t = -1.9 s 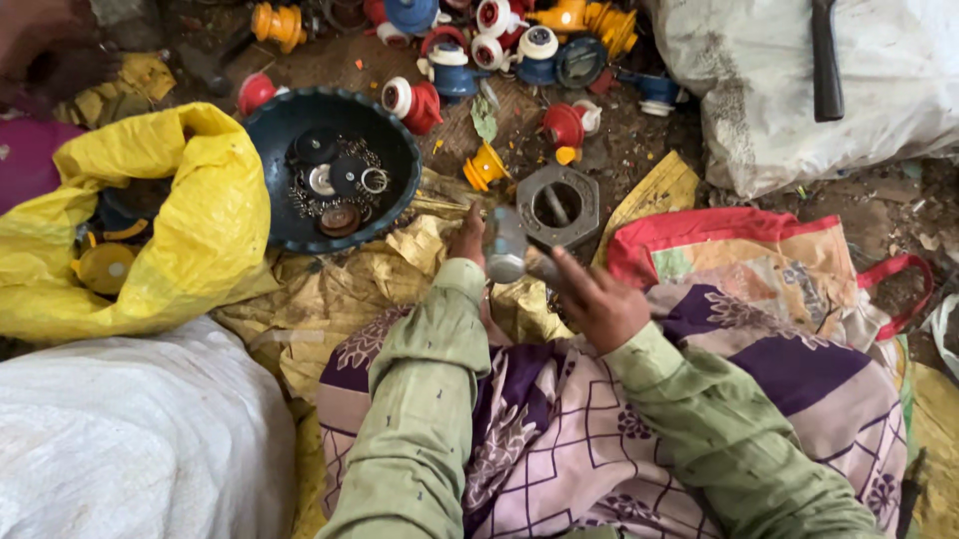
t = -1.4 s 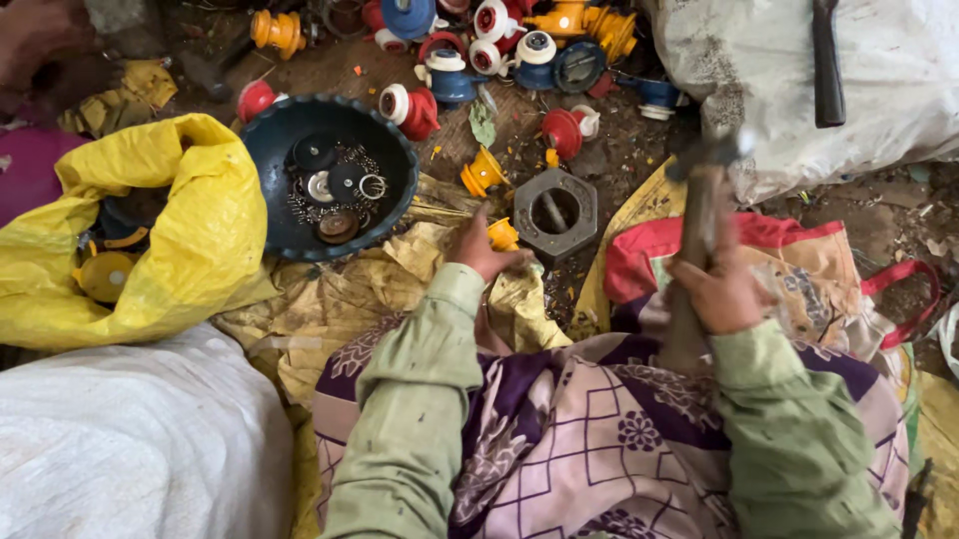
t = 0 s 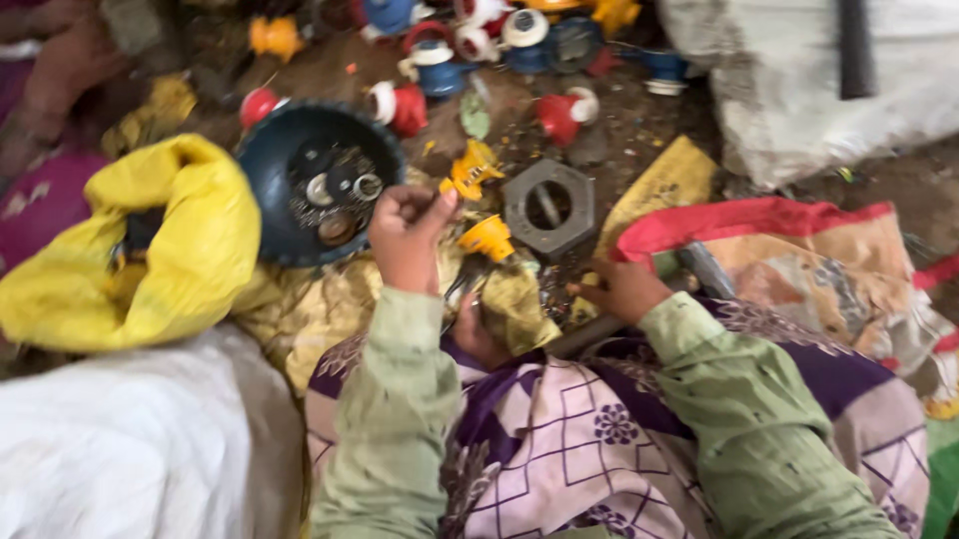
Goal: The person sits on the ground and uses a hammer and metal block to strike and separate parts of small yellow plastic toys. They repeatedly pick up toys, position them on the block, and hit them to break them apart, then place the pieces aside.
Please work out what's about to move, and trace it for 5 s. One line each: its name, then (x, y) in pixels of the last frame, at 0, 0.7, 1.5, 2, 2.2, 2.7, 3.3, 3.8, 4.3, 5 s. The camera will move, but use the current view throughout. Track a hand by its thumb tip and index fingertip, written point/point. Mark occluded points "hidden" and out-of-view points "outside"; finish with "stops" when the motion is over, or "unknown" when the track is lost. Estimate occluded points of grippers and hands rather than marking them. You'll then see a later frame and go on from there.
yellow plastic toy body: (487, 238) (487, 238) (487, 238) (497, 242) (498, 245) (147, 225) (162, 249) stops
small yellow plastic fragment: (462, 181) (457, 188) (383, 167) (346, 180) stops
blue and white plastic toy: (526, 40) (526, 40) (526, 40) (526, 40) (526, 40) (526, 40) (526, 40) (526, 40) (526, 40) (511, 74)
left hand: (449, 201)/(434, 198) (424, 208)/(412, 201) (353, 193)/(340, 182) (489, 239)/(475, 234) (487, 235)/(476, 235) (177, 243)/(183, 203) (390, 174)/(392, 169) (374, 169)/(380, 164) (378, 164)/(389, 159) (382, 166)/(396, 163)
right hand: (575, 290)/(587, 269) (581, 300)/(588, 285) (575, 300)/(585, 284) (578, 303)/(585, 285) (582, 304)/(588, 288) (582, 296)/(583, 279) (580, 299)/(589, 283) (591, 188)/(593, 163) (536, 71)/(533, 4) (520, 107)/(522, 88)

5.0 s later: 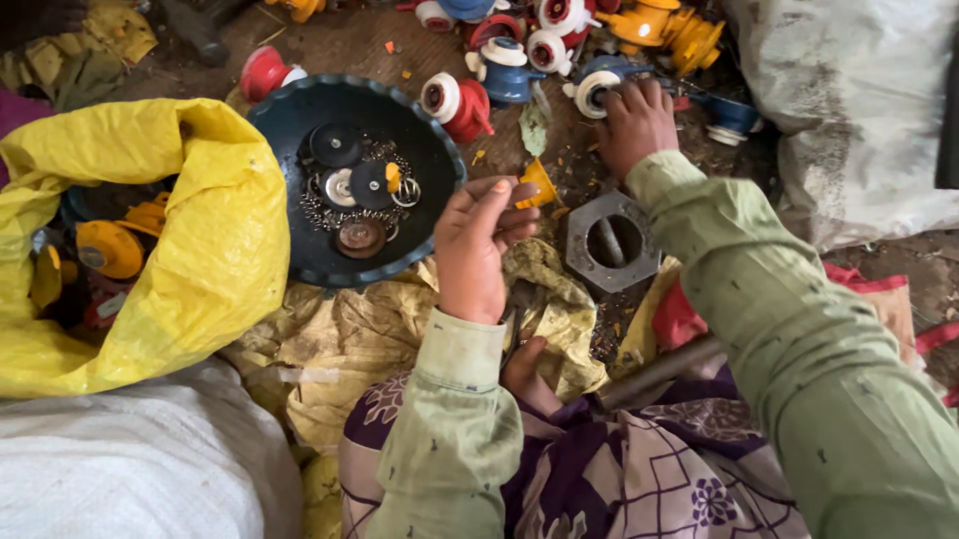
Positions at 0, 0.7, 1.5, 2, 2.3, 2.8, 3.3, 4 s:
coiled metal spring: hidden hidden hidden hidden hidden hidden (600, 122) (500, 225)
blue and white plastic toy: (602, 88) (596, 103) (587, 126) stops
right hand: (598, 126)/(607, 106) (564, 117)/(563, 99) (572, 108)/(572, 94) (586, 93)/(583, 87) (589, 92)/(597, 68) (598, 89)/(626, 69) (626, 124)/(631, 102) (664, 78)/(712, 51)

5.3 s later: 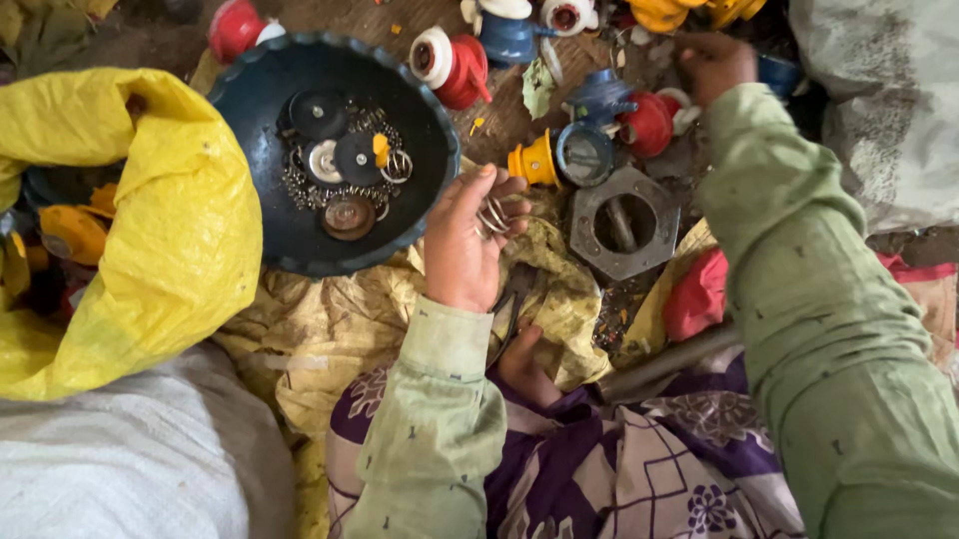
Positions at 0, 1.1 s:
coiled metal spring: (493, 216) (503, 234)
left hand: (481, 174)/(495, 177) (514, 177)/(518, 189)
right hand: (682, 52)/(678, 36) (745, 63)/(751, 56)

